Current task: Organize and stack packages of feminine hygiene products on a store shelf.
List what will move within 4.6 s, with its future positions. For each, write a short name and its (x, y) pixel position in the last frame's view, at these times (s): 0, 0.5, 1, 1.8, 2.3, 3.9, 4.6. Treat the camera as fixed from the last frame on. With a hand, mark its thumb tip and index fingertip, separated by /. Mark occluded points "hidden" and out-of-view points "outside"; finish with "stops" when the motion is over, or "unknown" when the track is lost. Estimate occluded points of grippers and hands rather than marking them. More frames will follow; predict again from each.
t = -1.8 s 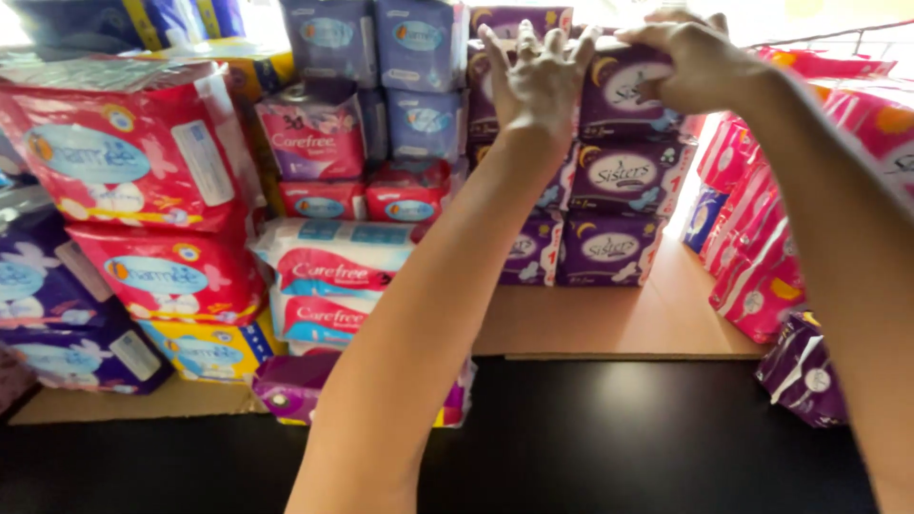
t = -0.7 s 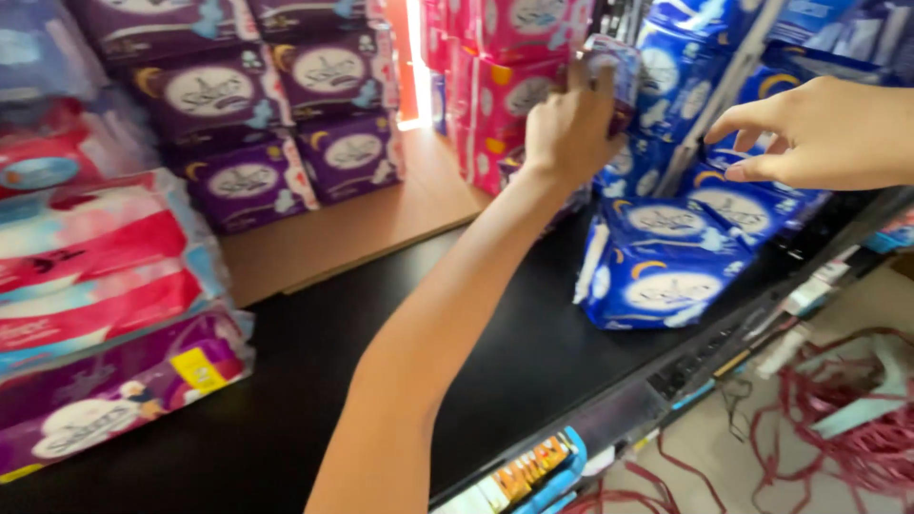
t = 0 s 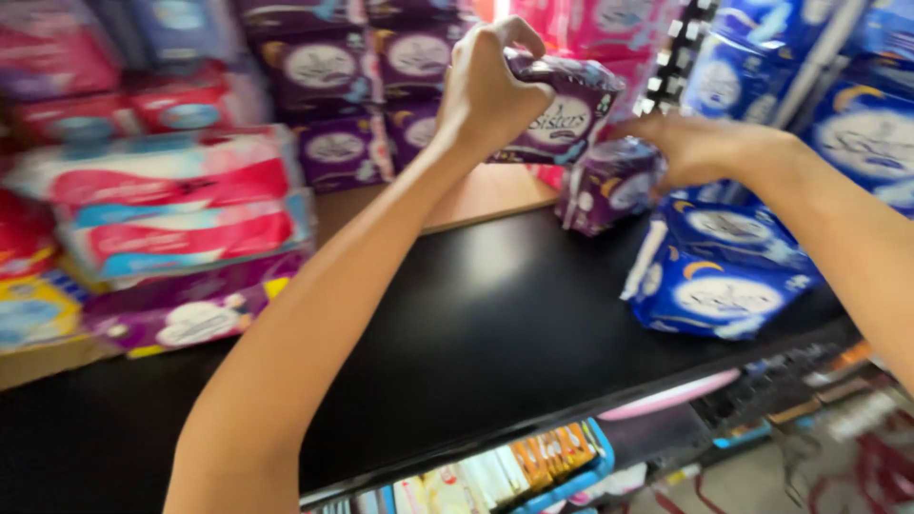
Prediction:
purple Sisters pad pack: (557, 111) (416, 167) (377, 172) (378, 159) stops
purple Sisters pad pack: (610, 187) (582, 151) (499, 138) (486, 141) stops
pink Sisters pad pack: hidden hidden hidden hidden hidden outside (512, 175)
pink Sisters pad pack: (617, 21) (617, 21) (617, 21) (617, 21) (617, 21) (644, 77) (495, 278)
pink Sisters pad pack: (621, 89) (621, 89) (621, 89) (621, 89) (621, 89) (621, 89) (616, 146)
left hand: (535, 84)/(532, 50) (431, 169)/(425, 112) (412, 144)/(410, 121) (449, 144)/(444, 134) (639, 119)/(637, 63) (704, 5)/outside (538, 223)/(460, 178)
right hand: (649, 187)/(618, 135) (604, 171)/(585, 127) (504, 154)/(497, 120) (571, 105)/(568, 58) (796, 123)/(812, 77) (699, 31)/outside (620, 166)/(571, 116)

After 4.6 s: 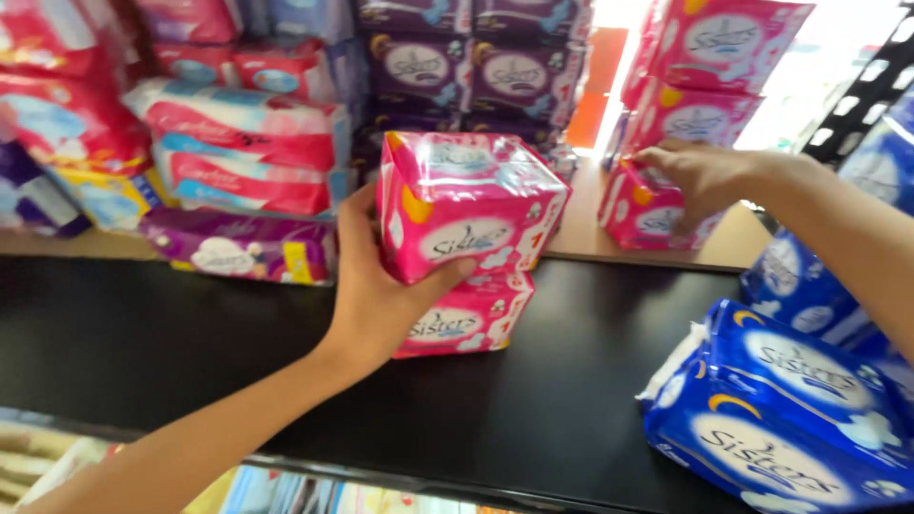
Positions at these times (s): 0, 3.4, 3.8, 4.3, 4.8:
pink Sisters pad pack: (468, 204) (447, 202) stops
pink Sisters pad pack: (460, 311) (413, 238) stops
pink Sisters pad pack: (654, 208) (611, 258) stops
pink Sisters pad pack: (690, 120) (690, 120) (545, 164) (558, 151) (558, 151)
pink Sisters pad pack: hidden (678, 157) (701, 184) (718, 233) (718, 233)
left hand: (470, 266)/(398, 190) (632, 32)/(593, 15) (638, 203)/(642, 164) (622, 178)/(625, 161) (618, 183)/(619, 168)
right hand: (677, 236)/(635, 161) (663, 137)/(663, 94) (680, 213)/(648, 140) (700, 55)/(736, 13) (700, 80)/(711, 13)

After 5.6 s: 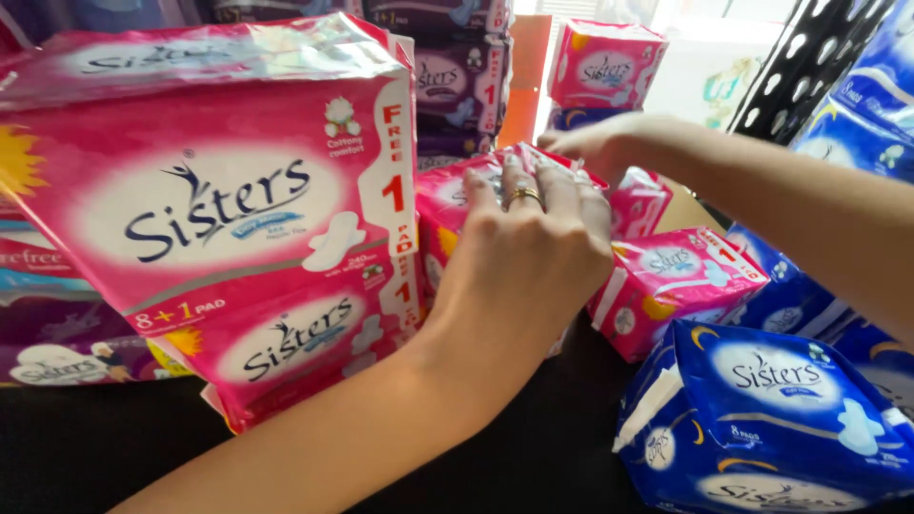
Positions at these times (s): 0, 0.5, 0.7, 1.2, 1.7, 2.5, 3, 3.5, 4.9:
pink Sisters pad pack: (633, 200) (638, 203) (638, 203) (638, 203) (638, 203) (652, 202) (573, 56) (552, 97) hidden
pink Sisters pad pack: (607, 66) (600, 89) (610, 93) (572, 32) (559, 142) (568, 135) stops
left hand: (556, 233)/(556, 189) (574, 244)/(565, 198) (574, 241)/(567, 196) (577, 238)/(570, 196) (585, 245)/(577, 195) (588, 237)/(576, 179) (564, 239)/(563, 191) (567, 247)/(570, 187) (419, 87)/(351, 53)
right hand: (585, 202)/(532, 181) (599, 132)/(597, 47) (602, 127)/(598, 36) (554, 41)/outside (536, 158)/(529, 118) (595, 220)/(551, 172) (574, 80)/(558, 15) (563, 84)/(533, 67) unknown

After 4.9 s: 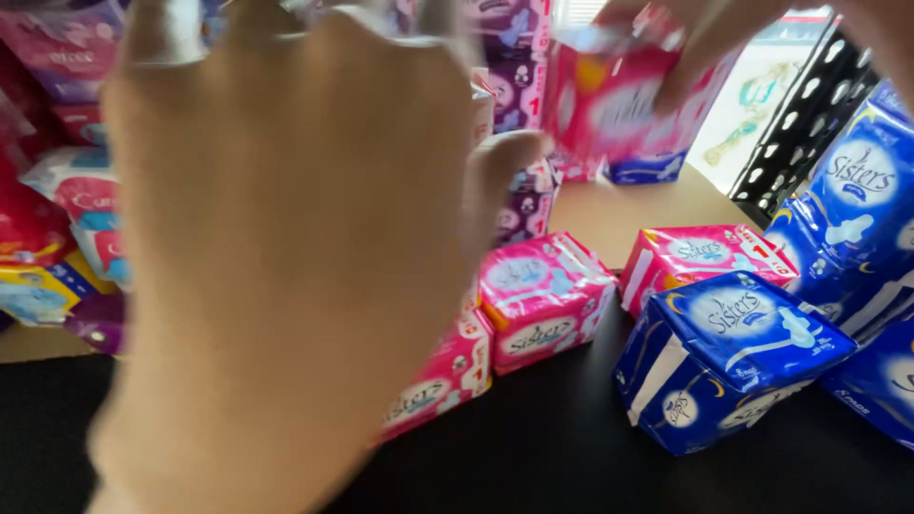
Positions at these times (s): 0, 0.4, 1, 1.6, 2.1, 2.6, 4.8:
pink Sisters pad pack: (543, 300) (543, 300) (543, 300) (543, 300) (543, 300) (543, 300) (644, 203)
pink Sisters pad pack: (480, 107) (430, 151) (450, 155) (471, 173) (500, 171) (522, 176) hidden
pink Sisters pad pack: hidden (630, 3) (607, 26) stops
left hand: (440, 111)/(375, 84) (419, 179)/(329, 160) (394, 183)/(340, 182) (395, 185)/(362, 188) (404, 184)/(380, 190) (432, 178)/(422, 196) unknown

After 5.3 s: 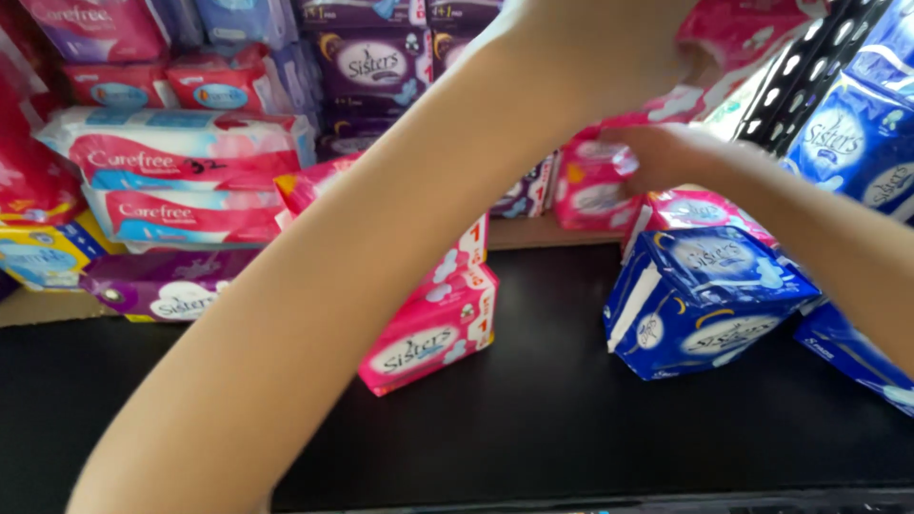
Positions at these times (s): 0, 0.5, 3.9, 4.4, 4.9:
pink Sisters pad pack: (407, 236) (407, 236) hidden (647, 44) (647, 44)
pink Sisters pad pack: (428, 336) (428, 336) (428, 336) (420, 334) outside
pink Sisters pad pack: (600, 183) (598, 204) stops
pink Sisters pad pack: hidden (670, 84) (608, 141) stops
pink Sisters pad pack: (693, 214) (693, 214) (682, 222) (729, 173) outside
right hand: (623, 194)/(603, 147) (744, 37)/(726, 42) (744, 254)/(657, 195) (745, 197)/(688, 104) outside

